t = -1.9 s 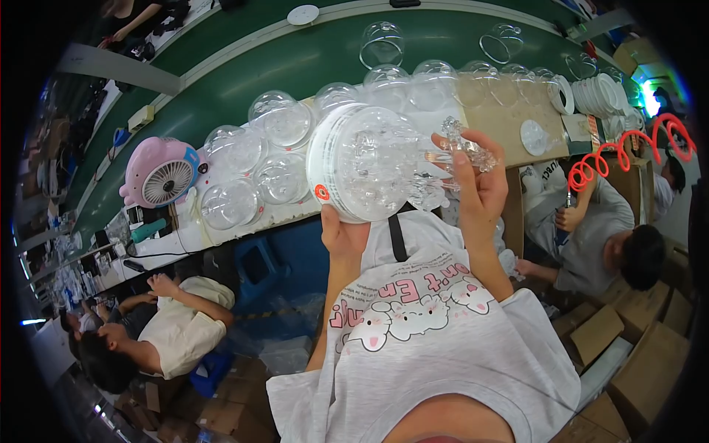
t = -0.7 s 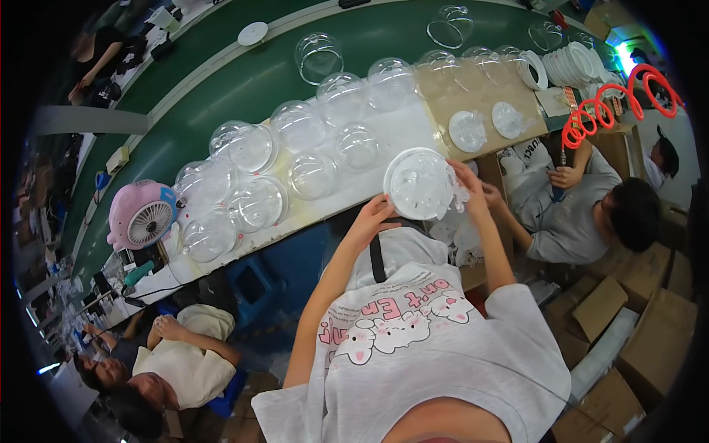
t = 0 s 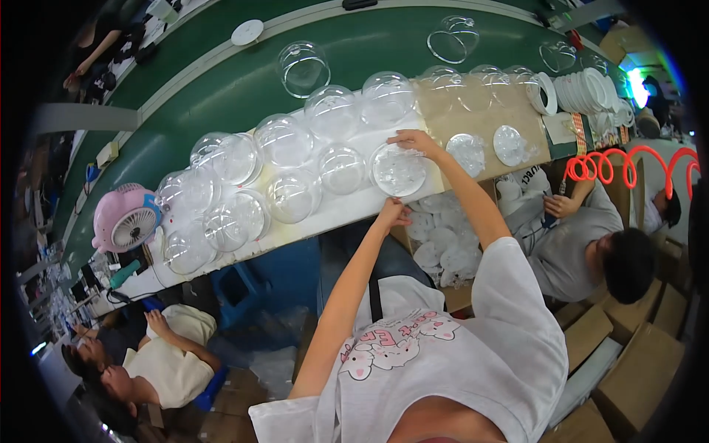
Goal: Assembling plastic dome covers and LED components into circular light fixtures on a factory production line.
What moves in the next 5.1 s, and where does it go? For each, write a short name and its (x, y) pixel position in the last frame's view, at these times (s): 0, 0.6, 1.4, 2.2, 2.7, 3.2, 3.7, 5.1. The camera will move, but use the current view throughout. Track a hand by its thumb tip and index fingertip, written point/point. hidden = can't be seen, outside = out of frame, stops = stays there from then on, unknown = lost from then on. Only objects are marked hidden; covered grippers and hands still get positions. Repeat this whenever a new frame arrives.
clear plastic dome cover: (341, 168) (343, 166) (427, 176) (397, 165) (393, 164) (392, 165) (387, 163) (419, 171)
left hand: (404, 205)/(401, 200) (361, 227)/(366, 225) (386, 209)/(370, 178) (400, 198)/(375, 159) (402, 200)/(376, 159) unknown
right hand: (399, 143)/(389, 140) (345, 172)/(351, 152) (487, 178)/(497, 178) (418, 168)/(429, 162) (420, 172)/(428, 165) (420, 173)/(429, 166) (420, 171)/(428, 165) (440, 166)/(437, 163)

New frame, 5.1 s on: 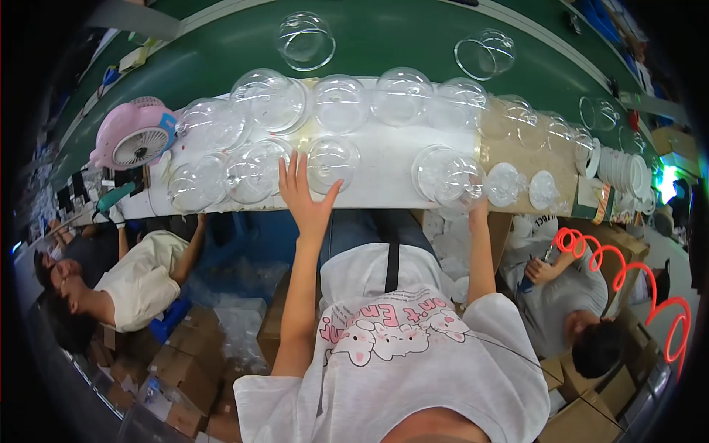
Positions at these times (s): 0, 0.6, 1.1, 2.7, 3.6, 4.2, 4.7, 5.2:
white round base with crystal ornament: (439, 174) (416, 170) (332, 168) (323, 170) stops
clear plastic dome cover: (454, 182) (426, 175) (329, 171) (320, 172) stops
clear plastic dome cover: (332, 164) (305, 232) (295, 265) (382, 160) (392, 157) stops
clear plastic dome cover: (306, 41) (306, 41) (306, 41) outside (445, 169) (453, 170) (462, 172) (462, 172)
clear plastic dome cover: (484, 54) (484, 54) (484, 54) (484, 54) (484, 54) (436, 33) (429, 29) (581, 193)
left hand: (339, 179)/(306, 156) (309, 269)/(296, 244) (301, 305)/(288, 281) (396, 175)/(393, 153) (401, 179)/(404, 154) (416, 183)/(431, 163) (412, 178)/(425, 161) (440, 188)/(462, 171)
right hand: (472, 182)/(469, 177) (443, 178)/(443, 170) (366, 166)/(365, 154) (293, 10)/outside (446, 186)/(458, 169) (388, 24)/(404, 11) (411, 15)/(428, 11) (603, 228)/(606, 238)

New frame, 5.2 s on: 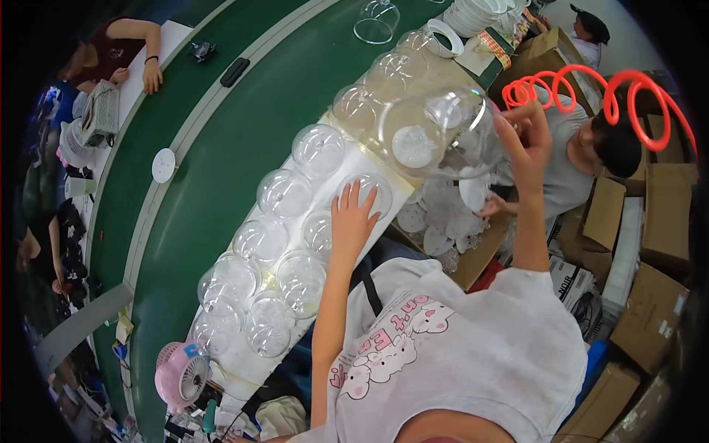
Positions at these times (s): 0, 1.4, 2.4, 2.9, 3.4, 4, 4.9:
clear plastic dome cover: (438, 135) (410, 138) (388, 234) (372, 233) stops
left hand: (375, 213)/(373, 188) (363, 242)/(349, 225) (370, 217)/(352, 194) (339, 226)/(319, 211) (340, 304)/(334, 299) (294, 299)/(276, 334) (338, 298)/(323, 303)
right hand: (493, 120)/(507, 121) (436, 130)/(446, 119) (394, 239)/(403, 235) (373, 235)/(382, 227) (377, 245)/(382, 225) (339, 274)/(327, 257) (376, 298)/(367, 294)

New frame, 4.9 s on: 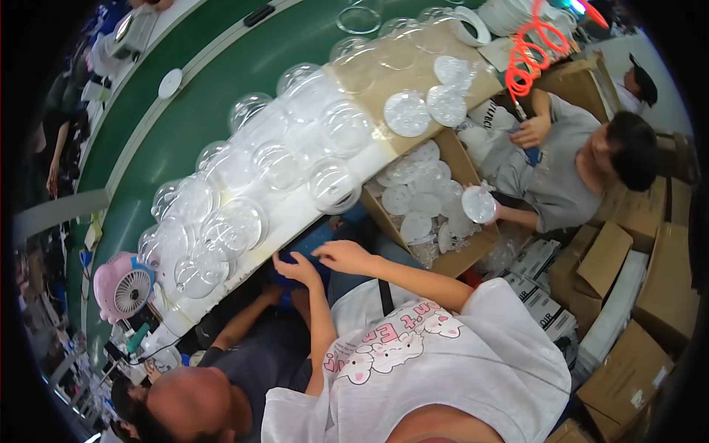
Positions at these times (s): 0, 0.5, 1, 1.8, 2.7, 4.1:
white plastic ring with red sticker: (470, 25) (470, 25) (470, 25) (470, 25) (477, 32) (363, 255)
white plastic ring: hidden hidden hidden hidden (482, 33) (459, 216)
left hand: (291, 253)/(274, 254) (337, 235)/(336, 229) (325, 239)/(327, 236) (391, 239)/(392, 234) (369, 247)/(369, 243) (327, 274)/(320, 252)
right hand: (325, 260)/(318, 254) (437, 198)/(435, 189) (439, 155)/(439, 145) (480, 128)/(483, 118) (472, 52)/(476, 45) (461, 216)/(458, 204)

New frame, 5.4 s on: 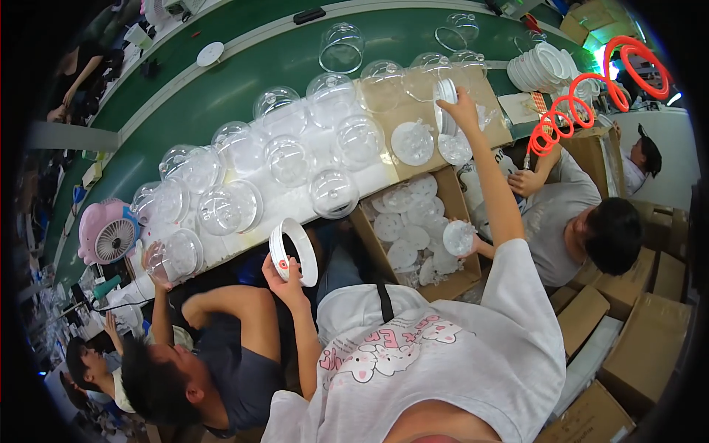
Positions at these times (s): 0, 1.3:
white plastic ring: (445, 106) (424, 121)
white disc with crystal ornament: (412, 143) (406, 160)
left hand: (292, 259)/(275, 253) (306, 254)/(285, 237)
right hand: (438, 101)/(450, 91) (434, 155)/(425, 150)

